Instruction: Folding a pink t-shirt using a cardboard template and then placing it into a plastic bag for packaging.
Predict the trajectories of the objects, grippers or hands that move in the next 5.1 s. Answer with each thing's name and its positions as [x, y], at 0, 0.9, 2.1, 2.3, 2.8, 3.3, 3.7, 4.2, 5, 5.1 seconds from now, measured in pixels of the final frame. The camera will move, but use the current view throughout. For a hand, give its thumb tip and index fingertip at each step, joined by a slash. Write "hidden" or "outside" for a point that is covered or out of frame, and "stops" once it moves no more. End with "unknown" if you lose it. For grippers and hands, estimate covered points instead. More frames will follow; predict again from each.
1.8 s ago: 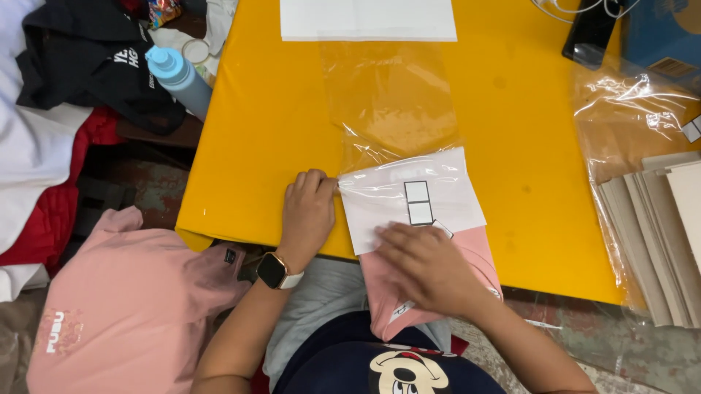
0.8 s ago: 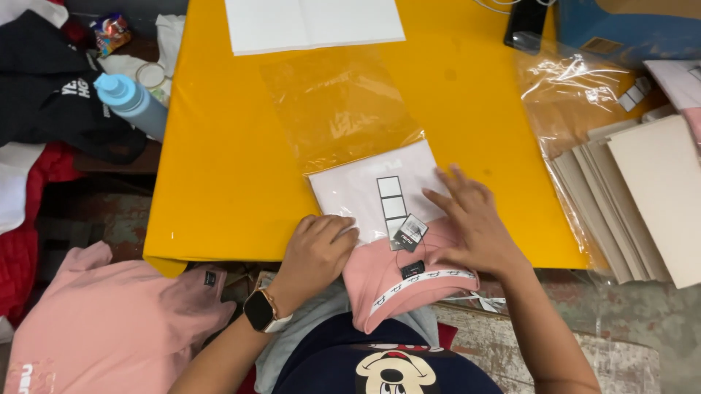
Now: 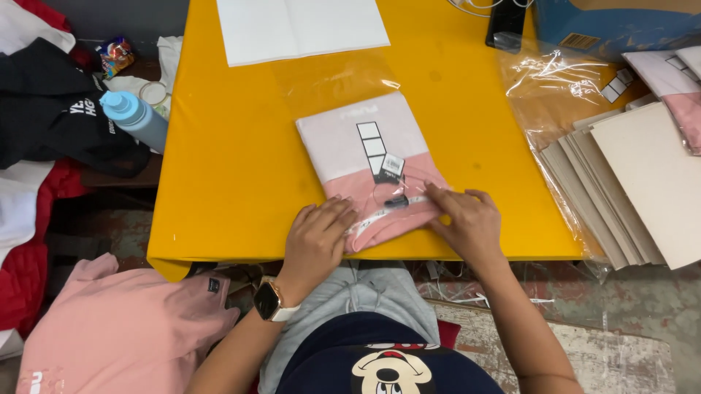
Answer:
folded pink and white t-shirt: [372, 170] [359, 157] [350, 144] [348, 135] [361, 136] [357, 172] [365, 184] [366, 184] [375, 107] [385, 75]
clear plastic bag: [359, 144] [351, 144] [361, 152] [367, 164] [386, 161] [374, 156] [364, 165] [362, 163] [377, 84] [392, 47]
left hand: [348, 228]/[359, 216] [386, 230]/[390, 223] [405, 247]/[422, 225] [409, 273]/[430, 251] [281, 87]/[276, 84] [309, 262]/[302, 244] [344, 214]/[333, 175] [351, 150]/[343, 124] [306, 19]/[300, 22] [320, 7]/[316, 11]
right hand: [426, 222]/[427, 189] [384, 223]/[373, 190] [385, 187]/[369, 174] [381, 177]/[360, 160] [509, 218]/[463, 203] [543, 141]/[573, 125] [408, 196]/[398, 170] [369, 153]/[359, 128] [457, 18]/[462, 17] [483, 8]/[487, 7]

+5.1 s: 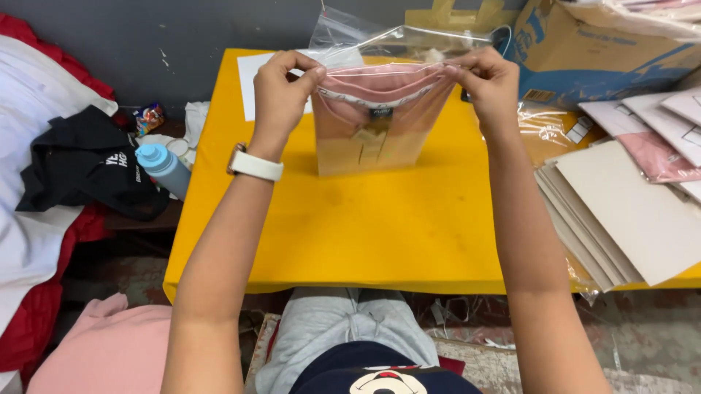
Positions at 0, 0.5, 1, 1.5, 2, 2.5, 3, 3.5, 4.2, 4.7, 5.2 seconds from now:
folded pink and white t-shirt: [375, 123] [374, 167] [381, 152] [380, 155] [378, 158] [379, 158] [379, 156] [382, 154] [391, 184] [396, 201] [395, 198]
clear plastic bag: [379, 101] [379, 198] [387, 175] [384, 180] [383, 184] [384, 182] [387, 182] [390, 184] [395, 201] stops
left hand: [322, 73]/[319, 76] [319, 231]/[322, 222] [344, 183]/[342, 169] [372, 219]/[370, 190] [366, 224]/[370, 192] [367, 223]/[371, 193] [368, 223]/[371, 191] [369, 226]/[374, 194] [343, 300]/[366, 258] [345, 237]/[353, 239] [344, 220]/[346, 227]
right hand: [446, 71]/[448, 71] [457, 221]/[447, 212] [401, 220]/[396, 214] [353, 277]/[357, 277] [362, 256]/[362, 253] [349, 271]/[347, 264] [456, 291]/[451, 290] [539, 273]/[542, 243] [454, 272]/[438, 255] [464, 219]/[450, 226] [457, 210]/[448, 226]

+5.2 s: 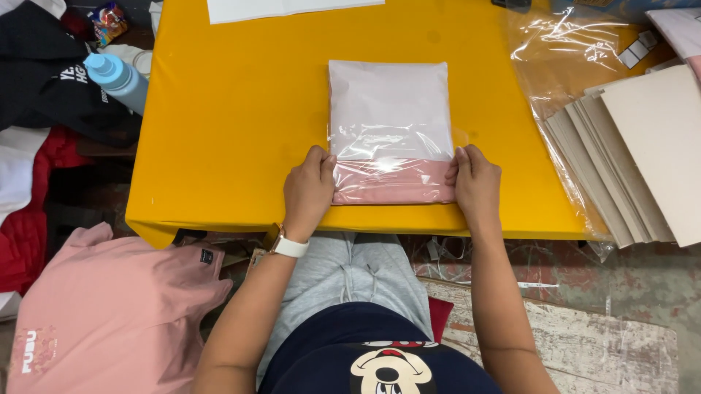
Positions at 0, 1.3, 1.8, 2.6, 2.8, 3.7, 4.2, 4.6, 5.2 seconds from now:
folded pink and white t-shirt: [391, 132] [378, 143] [380, 142] [381, 151] [378, 148] [378, 134] stops
clear plastic bag: [391, 135] [378, 145] [380, 141] [381, 149] [378, 146] [378, 134] stops
left hand: [327, 157]/[331, 166] [383, 171]/[371, 120] [388, 172]/[375, 105] [360, 115]/[366, 79] [377, 111]/[369, 82] [355, 93]/[346, 70] [337, 153]/[342, 148] [367, 183]/[377, 143] [368, 186]/[376, 144]
right hand: [464, 149]/[451, 168] [420, 178]/[422, 176] [377, 128]/[374, 96] [426, 93]/[434, 59] [374, 117]/[371, 85] [395, 94]/[400, 72] [421, 220]/[435, 151] [450, 149]/[442, 163] [442, 137]/[442, 148]

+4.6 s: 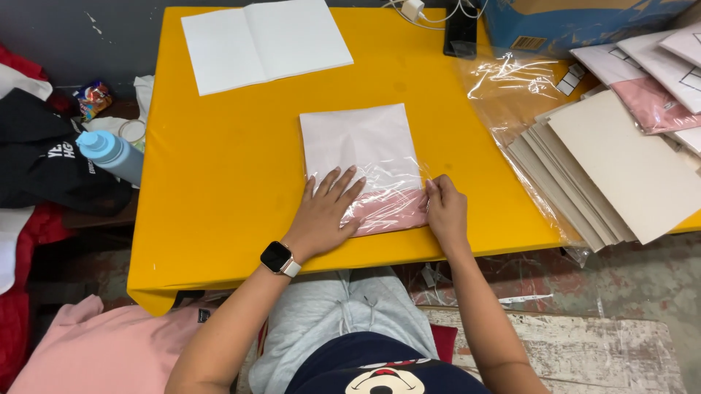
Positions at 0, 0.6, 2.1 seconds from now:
left hand: [361, 221]/[365, 183] [362, 223]/[364, 184] [355, 209]/[349, 170]
right hand: [430, 181]/[426, 194] [422, 170]/[423, 180] [415, 179]/[416, 160]

